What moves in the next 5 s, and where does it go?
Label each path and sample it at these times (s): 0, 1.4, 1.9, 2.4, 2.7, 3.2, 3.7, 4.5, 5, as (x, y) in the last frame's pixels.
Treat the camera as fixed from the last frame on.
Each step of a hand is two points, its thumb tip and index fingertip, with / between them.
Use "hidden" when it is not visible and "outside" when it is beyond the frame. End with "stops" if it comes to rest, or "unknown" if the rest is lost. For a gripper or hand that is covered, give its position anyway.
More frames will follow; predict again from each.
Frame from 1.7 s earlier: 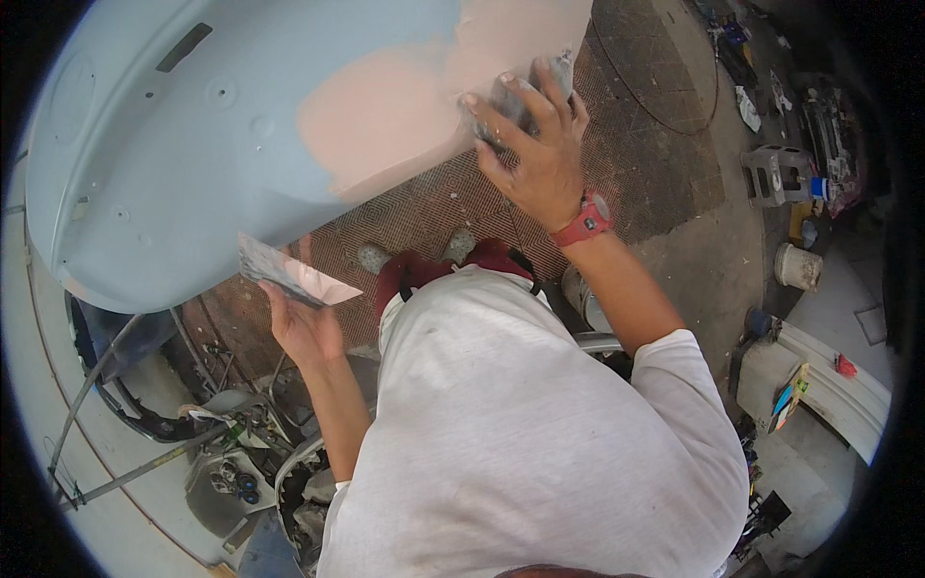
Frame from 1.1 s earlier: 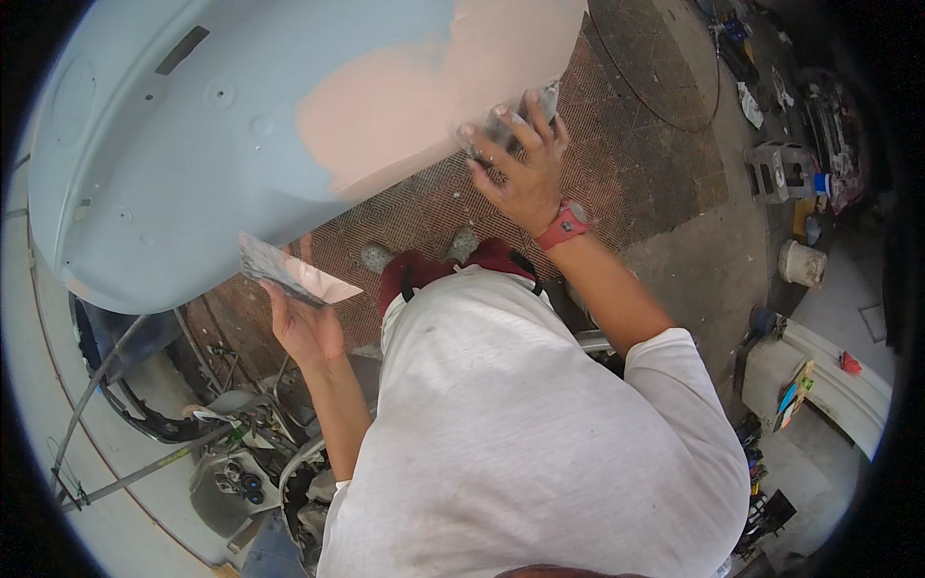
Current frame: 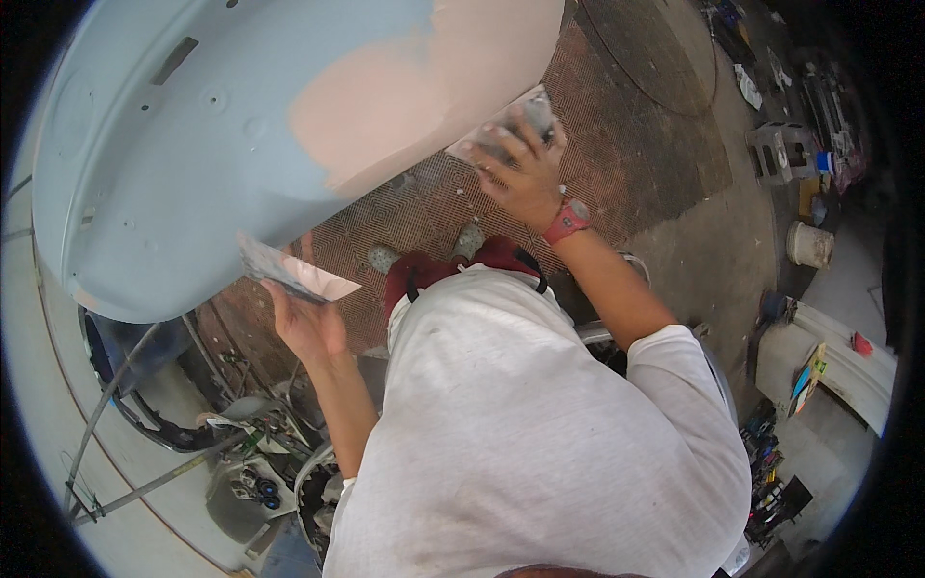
metal putty spreader with pink filler: (292, 273) (287, 279) (308, 276) (354, 230) (388, 241) (598, 147) (615, 65) (325, 121) (231, 140)
metal putty spreader with dark grip: (506, 127) (527, 115) (518, 249) (530, 298) (541, 277) (648, 168) (673, 122) (573, 100) (440, 65)
left hand: (264, 283)/(267, 249) (259, 279)/(260, 243) (275, 264)/(291, 224) (328, 218)/(348, 204) (367, 228)/(383, 220) (587, 126)/(570, 112) (598, 45)/(594, 37) (280, 118)/(287, 101) (199, 143)/(209, 123)
right hand: (486, 171)/(470, 148) (504, 134)/(531, 99) (505, 257)/(520, 235) (540, 304)/(548, 284) (570, 290)/(561, 264) (642, 204)/(625, 153) (668, 148)/(672, 95) (578, 131)/(564, 86) (444, 95)/(404, 69)

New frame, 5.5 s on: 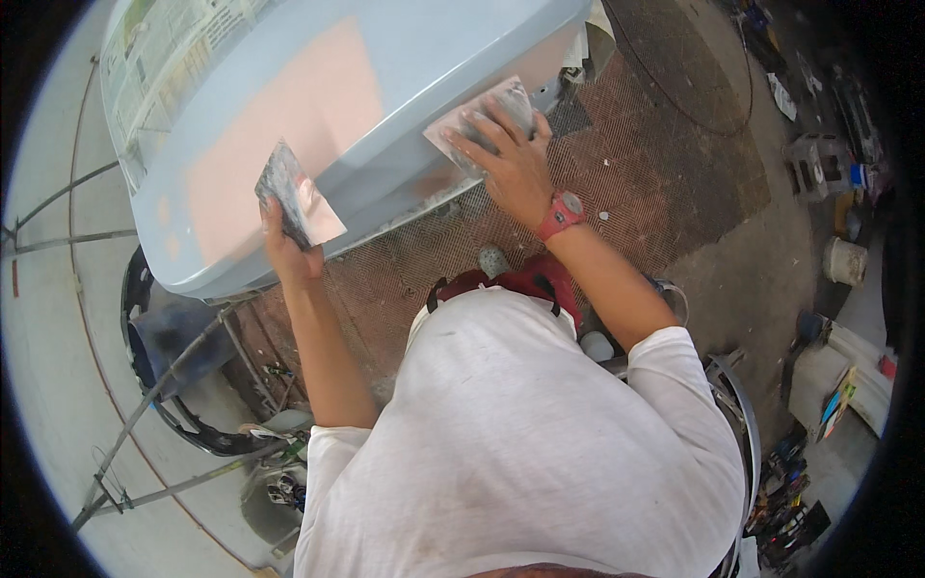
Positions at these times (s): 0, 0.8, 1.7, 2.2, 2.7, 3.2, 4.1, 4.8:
metal putty spreader with dark grip: (483, 127) (474, 134) (468, 149) (504, 111) (498, 133) (495, 106) (519, 99) (514, 111)
right hand: (489, 158)/(447, 141) (481, 155)/(444, 148) (476, 169)/(436, 159) (515, 138)/(476, 121) (505, 152)/(473, 145) (508, 134)/(463, 117) (525, 122)/(491, 112) (521, 138)/(487, 121)

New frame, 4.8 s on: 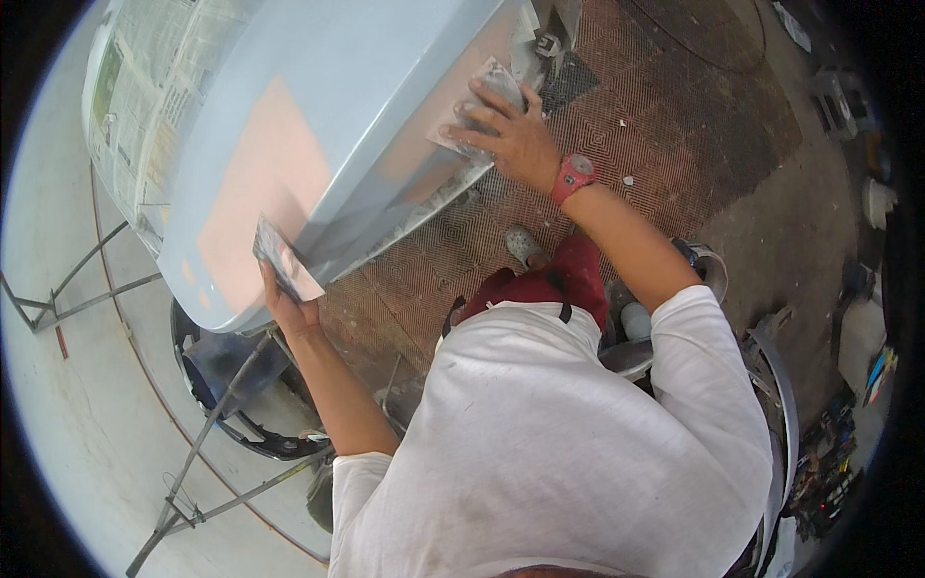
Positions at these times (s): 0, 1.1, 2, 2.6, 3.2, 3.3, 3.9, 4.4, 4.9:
metal putty spreader with pink filler: (286, 263) (283, 269) (330, 289) (325, 303) stops
metal putty spreader with dark grip: (477, 111) (520, 86) (535, 61) (513, 32) (516, 21) (510, 31) (520, 23) (521, 78) (518, 15)
left hand: (261, 262)/(270, 241) (260, 266)/(268, 241) (317, 294)/(323, 264) (314, 300)/(313, 270) stops
right hand: (494, 137)/(447, 132) (533, 109)/(492, 107) (550, 92)/(508, 78) (531, 60)/(485, 54) (539, 52)/(488, 38) (529, 62)/(481, 51) (541, 53)/(493, 43) (541, 105)/(499, 100) (541, 45)/(492, 32)

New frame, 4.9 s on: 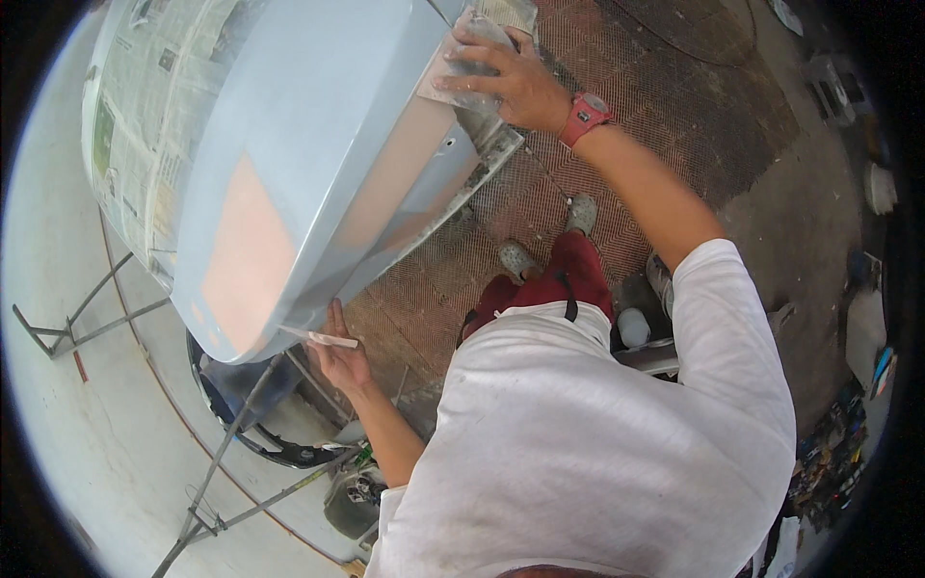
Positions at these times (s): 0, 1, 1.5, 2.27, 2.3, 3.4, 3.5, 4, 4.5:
metal putty spreader with pink filler: (318, 337) (431, 213) (449, 222) (345, 315) (345, 315) (346, 311) (348, 311) (343, 309) hidden
metal putty spreader with dark grip: (467, 65) (498, 231) (544, 167) (469, 65) (470, 69) (491, 78) (500, 70) (474, 85) (491, 71)
left hand: (308, 341)/(309, 313) (396, 224)/(384, 199) (413, 221)/(423, 198) (339, 326)/(334, 299) (339, 326)/(333, 298) stops
right hand: (496, 90)/(440, 91) (515, 270)/(466, 268) (575, 197)/(529, 179) (473, 113)/(445, 90) (474, 117)/(446, 94) (501, 118)/(474, 98) (504, 109)/(479, 84) (477, 131)/(449, 110) (492, 112)/(470, 87)

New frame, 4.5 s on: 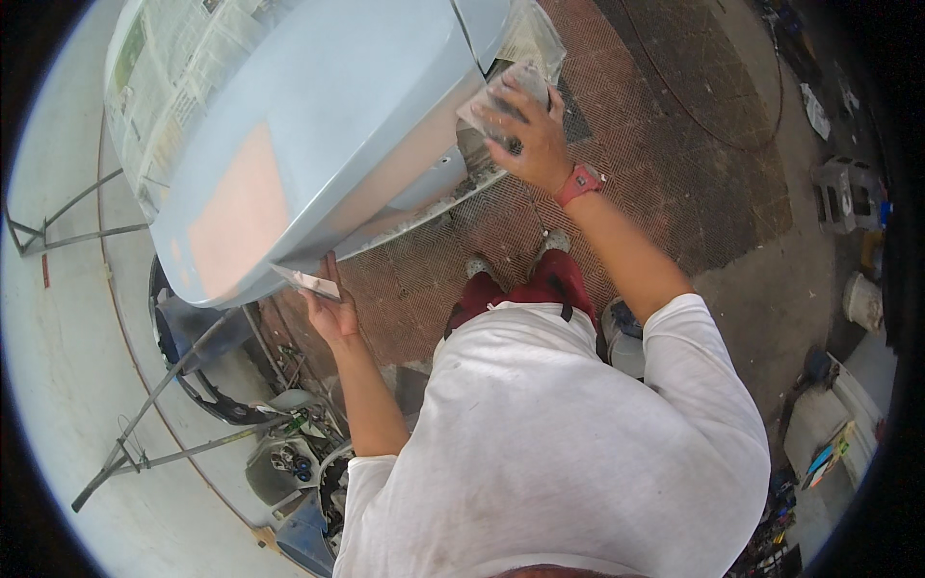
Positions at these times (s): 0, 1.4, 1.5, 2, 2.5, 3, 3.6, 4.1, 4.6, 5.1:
metal putty spreader with pink filler: hidden (305, 243) (279, 253) (196, 302) (195, 325) (183, 283) stops
metal putty spreader with dark grip: (503, 104) (314, 321) (287, 309) (201, 301) (169, 239) (174, 249) (182, 235) (180, 233) (181, 240) (193, 262)
right hand: (492, 141)/(478, 114) (348, 335)/(295, 340) (312, 314)/(266, 316) (225, 314)/(203, 321) (169, 251)/(166, 224) (177, 251)/(170, 246) (185, 240)/(181, 232) (182, 236)/(177, 229) (184, 245)/(177, 235) (195, 268)/(190, 259)

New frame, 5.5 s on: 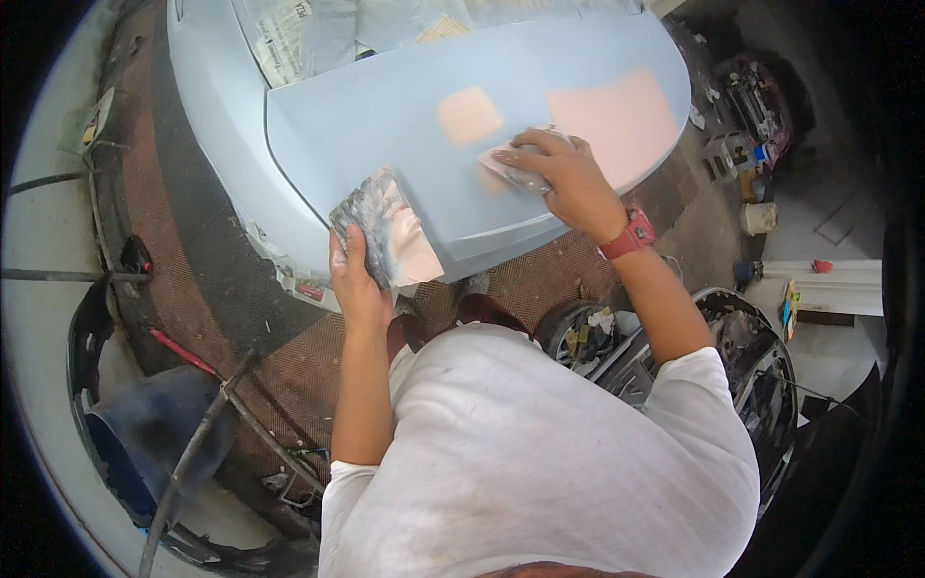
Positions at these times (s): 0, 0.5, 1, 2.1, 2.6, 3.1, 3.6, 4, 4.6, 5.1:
metal putty spreader with pink filler: (387, 230) (387, 231) (385, 232) (477, 213) (503, 150) (543, 125) (387, 226) (399, 234) stops
metal putty spreader with dark grip: (523, 163) (542, 188) (520, 201) (554, 184) (568, 228) (597, 155) (576, 109) (568, 141) (565, 143) (596, 122)
left hand: (351, 226)/(355, 206) (349, 227)/(352, 205) (351, 227)/(354, 206) (428, 198)/(420, 178) (487, 143)/(483, 132) (540, 124)/(506, 109) (362, 217)/(355, 202) (371, 226)/(363, 210) stops
right hand: (549, 179)/(505, 157) (563, 207)/(516, 188) (546, 216)/(500, 204) (588, 224)/(538, 186) (575, 259)/(551, 243) (602, 196)/(573, 164) (600, 121)/(562, 96) (603, 136)/(560, 124) (586, 148)/(555, 136) (613, 131)/(580, 104)

